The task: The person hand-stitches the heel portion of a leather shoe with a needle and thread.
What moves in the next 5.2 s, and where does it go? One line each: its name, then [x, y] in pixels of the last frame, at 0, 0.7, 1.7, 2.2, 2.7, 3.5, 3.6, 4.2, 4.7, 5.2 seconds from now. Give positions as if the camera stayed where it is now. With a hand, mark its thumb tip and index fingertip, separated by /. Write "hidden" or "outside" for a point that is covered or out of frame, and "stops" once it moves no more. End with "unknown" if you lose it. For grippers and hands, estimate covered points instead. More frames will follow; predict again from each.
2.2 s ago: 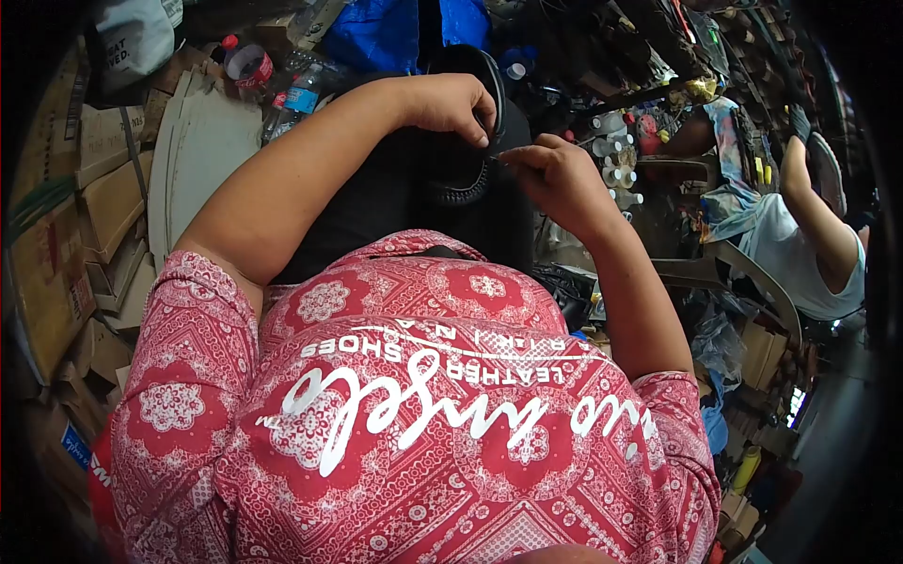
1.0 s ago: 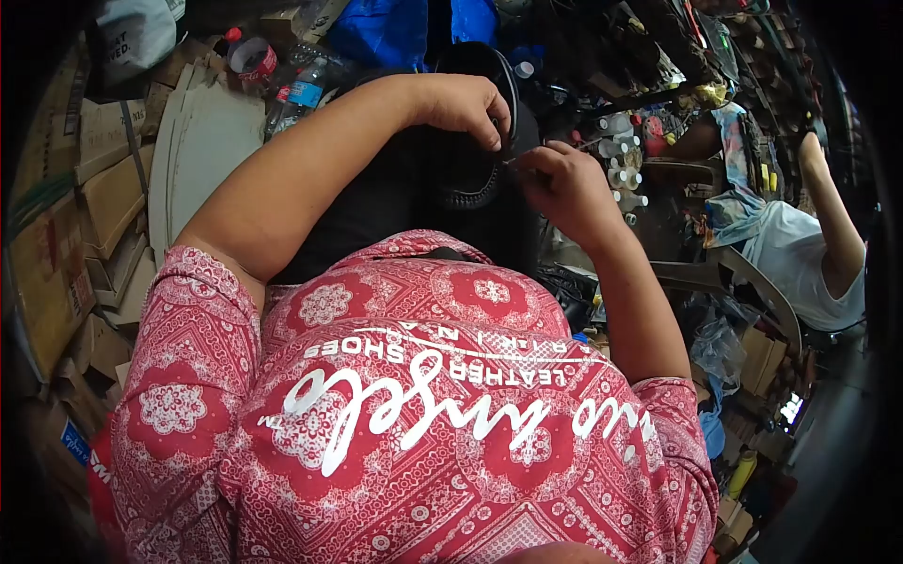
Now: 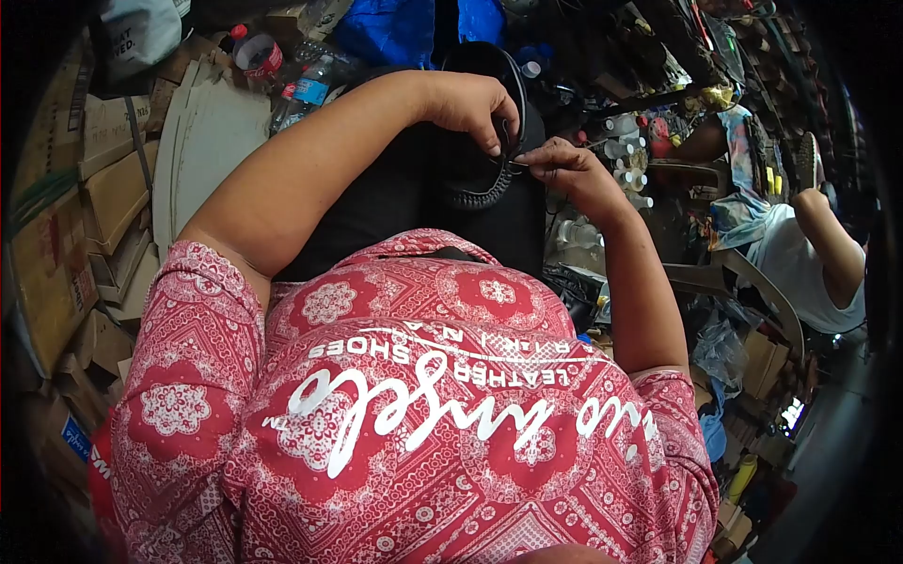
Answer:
sewing needle with dark thread: [514, 164] [472, 145] [454, 156] [407, 144] [463, 176] [391, 127] [411, 139] [495, 165] stops
left hand: [492, 156]/[505, 144] [434, 95]/[470, 82] [436, 158]/[458, 139] [297, 129]/[301, 124] [436, 177]/[451, 160] [199, 93]/[205, 86] [268, 86]/[271, 80] [459, 162]/[475, 158] [453, 155]/[474, 153] [461, 159]/[477, 157]
right hand: [532, 175]/[518, 163] [529, 179]/[519, 165] [532, 188]/[515, 168] [528, 191]/[510, 168] [528, 194]/[509, 167] [527, 190]/[509, 168] [527, 192]/[508, 170] [532, 182]/[512, 165] [533, 172]/[512, 162] [530, 174]/[510, 162]

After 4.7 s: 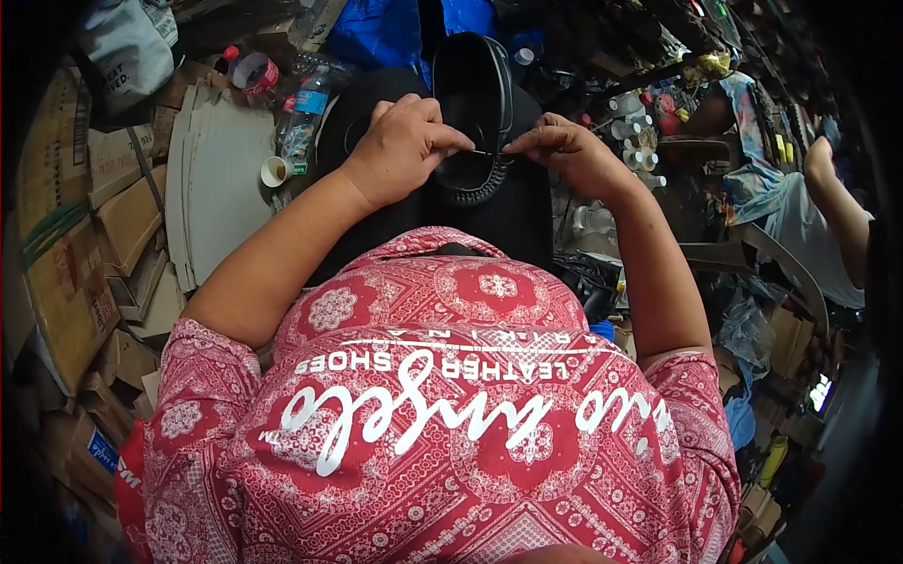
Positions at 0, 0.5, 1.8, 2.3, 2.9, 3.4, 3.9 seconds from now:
sewing needle with dark thread: [484, 152] [489, 154] [511, 150] [530, 146] [497, 150] [524, 126] [510, 149]
left hand: [447, 149]/[468, 145] [456, 153]/[471, 149] [452, 155]/[453, 151] [473, 153]/[476, 150] [447, 157]/[459, 153] [458, 118]/[456, 128] [359, 118]/[360, 95]
right hand: [531, 158]/[507, 150] [528, 161]/[506, 151] [524, 162]/[531, 155] [565, 130]/[569, 123] [537, 153]/[525, 148] [582, 81]/[565, 88] [619, 148]/[611, 138]

